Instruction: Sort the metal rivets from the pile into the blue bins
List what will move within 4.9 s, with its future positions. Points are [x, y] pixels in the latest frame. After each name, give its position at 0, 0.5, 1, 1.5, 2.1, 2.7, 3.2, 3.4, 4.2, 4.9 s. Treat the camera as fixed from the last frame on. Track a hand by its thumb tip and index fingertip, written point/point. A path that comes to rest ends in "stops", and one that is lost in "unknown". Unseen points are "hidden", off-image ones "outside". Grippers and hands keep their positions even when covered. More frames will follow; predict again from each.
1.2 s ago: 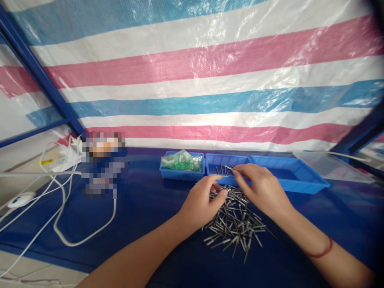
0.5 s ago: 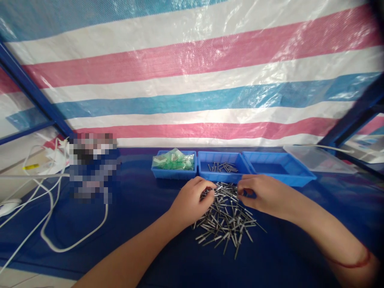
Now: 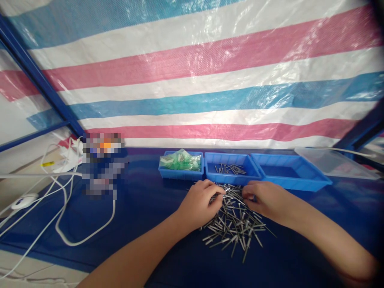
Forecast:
left hand: [221, 197]/[226, 196] [222, 199]/[227, 196] [223, 200]/[227, 196] [228, 197]/[228, 196] [220, 188]/[219, 192] [223, 191]/[224, 192] [223, 191]/[220, 193] [220, 188]/[218, 190] [220, 193]/[224, 194] [235, 205]/[231, 198]
right hand: [248, 200]/[251, 207] [245, 200]/[246, 206] [244, 198]/[249, 203] [234, 196]/[235, 200] [236, 193]/[236, 198] [228, 189]/[228, 195] [230, 189]/[227, 192] [230, 187]/[226, 191] [253, 196]/[254, 204] [239, 202]/[242, 210]

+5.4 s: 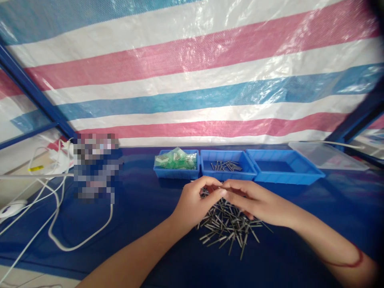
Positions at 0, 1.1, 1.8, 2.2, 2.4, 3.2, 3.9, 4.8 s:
metal rivet: [221, 188] [223, 164] hidden hidden hidden hidden hidden hidden
metal rivet: hidden hidden hidden [226, 194] [222, 189] [219, 185] hidden hidden
metal rivet: hidden hidden hidden hidden hidden hidden [259, 222] [243, 199]
left hand: [223, 192]/[223, 190] [219, 190]/[221, 181] [216, 193]/[220, 195] [223, 198]/[223, 198] [223, 196]/[222, 196] [219, 189]/[217, 192] [262, 269]/[256, 234] [242, 226]/[239, 220]
right hand: [223, 199]/[224, 203] [226, 170]/[226, 164] [237, 214]/[243, 219] [233, 203]/[238, 210] [228, 194]/[226, 197] [227, 187]/[223, 189] [268, 226]/[272, 224] [249, 202]/[254, 211]

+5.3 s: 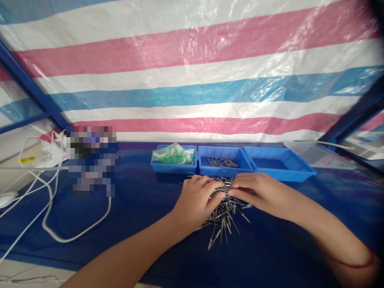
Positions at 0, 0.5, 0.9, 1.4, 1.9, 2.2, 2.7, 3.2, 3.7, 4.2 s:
metal rivet: [226, 189] [221, 182] [218, 181] [227, 161] hidden hidden hidden hidden hidden hidden
metal rivet: hidden hidden hidden hidden hidden hidden [218, 184] [215, 179] [225, 164] hidden
left hand: [224, 195]/[225, 189] [222, 189]/[220, 192] [217, 186]/[216, 187] [214, 185]/[217, 178] [213, 188]/[218, 182] [214, 189]/[220, 185] [220, 190]/[217, 198] [216, 185]/[215, 183] [234, 215]/[230, 197] [226, 203]/[225, 201]
right hand: [231, 193]/[238, 200] [222, 186]/[230, 191] [225, 186]/[219, 186] [234, 165]/[231, 165] [231, 203]/[236, 210] [230, 198]/[232, 205] [219, 187]/[217, 187] [223, 181]/[217, 182] [228, 168]/[230, 166] [229, 175]/[228, 178]

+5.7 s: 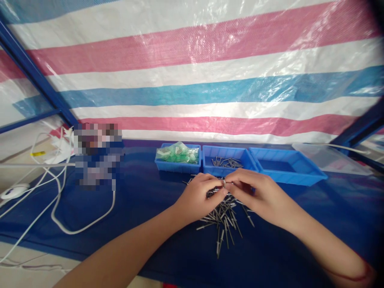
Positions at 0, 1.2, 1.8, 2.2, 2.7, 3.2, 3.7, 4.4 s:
metal rivet: [226, 182] [229, 160] hidden hidden hidden hidden hidden hidden
metal rivet: hidden hidden hidden hidden [223, 183] [219, 179] [226, 160] hidden
left hand: [225, 190]/[226, 194] [220, 184]/[220, 173] [214, 185]/[216, 188] [211, 187]/[217, 190] [228, 191]/[229, 193] [222, 186]/[221, 190] [218, 186]/[221, 183] [216, 189]/[218, 190]
right hand: [229, 186]/[227, 191] [234, 167]/[233, 165] [225, 204]/[231, 206] [222, 197]/[221, 203] [226, 182]/[225, 188] [227, 182]/[223, 182] [232, 161]/[232, 159] [230, 182]/[237, 192]

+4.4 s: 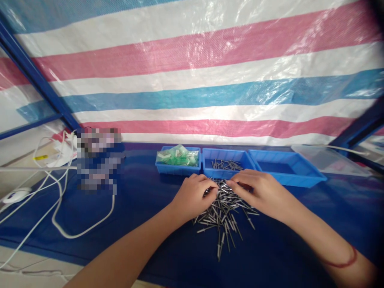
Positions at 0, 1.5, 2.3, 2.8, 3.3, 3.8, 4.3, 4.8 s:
metal rivet: hidden [226, 184] [223, 184] [222, 184] [230, 159] hidden hidden hidden
left hand: [216, 190]/[218, 191] [230, 197]/[230, 197] [225, 193]/[221, 200] [223, 190]/[221, 193] [219, 186]/[219, 175] [214, 186]/[218, 178] [217, 190]/[222, 185] [225, 188]/[226, 189]
right hand: [229, 184]/[237, 193] [229, 184]/[228, 189] [224, 182]/[226, 187] [227, 185]/[226, 190] [236, 166]/[233, 166] [234, 208]/[243, 217] [232, 203]/[234, 210] [231, 186]/[237, 195]

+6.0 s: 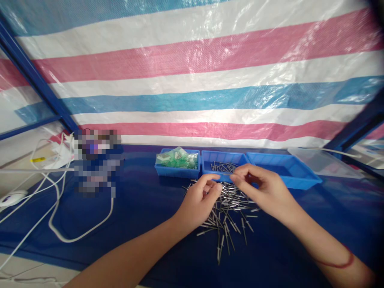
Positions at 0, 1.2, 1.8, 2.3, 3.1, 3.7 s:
metal rivet: hidden hidden [227, 194] [223, 186] [235, 168] hidden
left hand: [221, 187]/[221, 182] [225, 200]/[227, 200] [228, 198]/[228, 202] [223, 193]/[223, 198] [212, 186]/[215, 183] [212, 187]/[214, 188]
right hand: [233, 178]/[239, 184] [249, 210]/[250, 213] [232, 196]/[228, 199] [229, 189]/[225, 189] [241, 170]/[241, 174] [241, 187]/[237, 191]

